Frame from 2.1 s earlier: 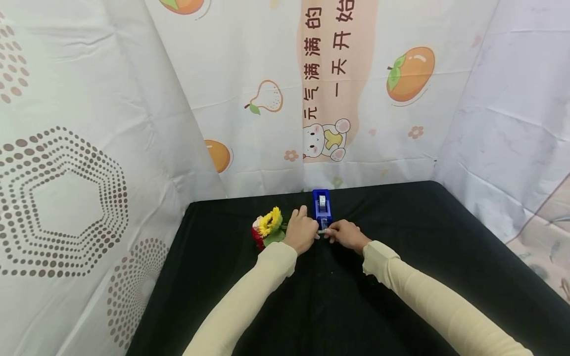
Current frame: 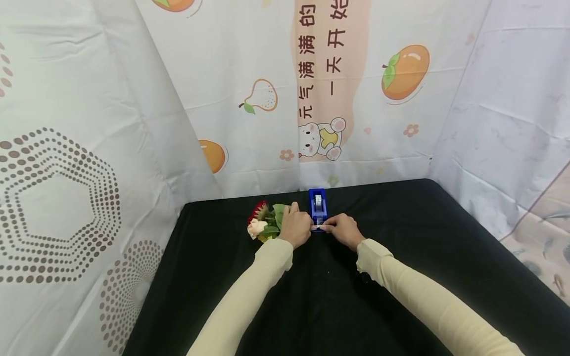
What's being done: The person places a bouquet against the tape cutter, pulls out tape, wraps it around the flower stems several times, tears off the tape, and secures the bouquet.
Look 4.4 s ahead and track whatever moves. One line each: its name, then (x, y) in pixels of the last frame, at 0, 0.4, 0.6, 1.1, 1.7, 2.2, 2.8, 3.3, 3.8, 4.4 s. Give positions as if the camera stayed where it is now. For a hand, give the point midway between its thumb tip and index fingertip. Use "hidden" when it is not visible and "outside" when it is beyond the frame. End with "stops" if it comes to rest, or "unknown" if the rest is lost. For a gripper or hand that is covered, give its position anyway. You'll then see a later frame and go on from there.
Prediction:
left hand: (318, 226) (317, 227) (317, 227) (318, 225) (315, 228) (314, 228) (317, 233) (313, 233) (317, 234) (317, 238)
right hand: (327, 229) (326, 229) (325, 227) (325, 226) (325, 225) (325, 226) (330, 231) (323, 231) (324, 240) (322, 245)

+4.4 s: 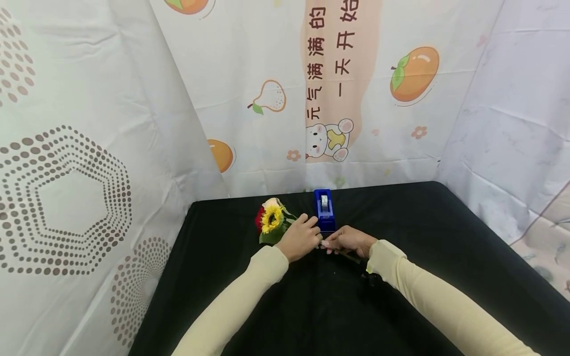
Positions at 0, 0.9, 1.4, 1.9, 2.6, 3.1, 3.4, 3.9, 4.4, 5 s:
bouquet of artificial flowers: (281, 222) (300, 206) (313, 199) (324, 195) (326, 195) (335, 192) (344, 192) (354, 194) (371, 195) (384, 200)
left hand: (323, 238) (328, 235) (320, 240) (324, 230) (329, 218) stops
right hand: (328, 246) (332, 245) (338, 234) (345, 230) (348, 230) (356, 227) (365, 226) (374, 227) (390, 229) (404, 233)

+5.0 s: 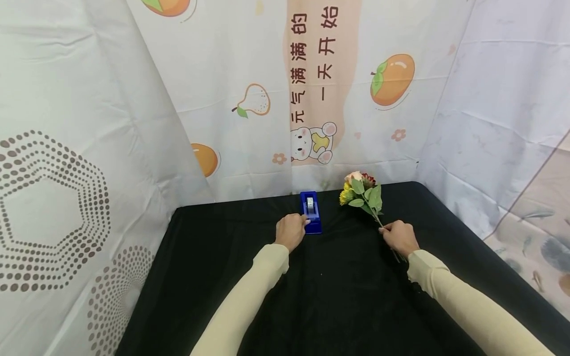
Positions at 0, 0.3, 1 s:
bouquet of artificial flowers: (368, 201) (374, 202) (384, 205)
right hand: (387, 232) (392, 234) (399, 239)

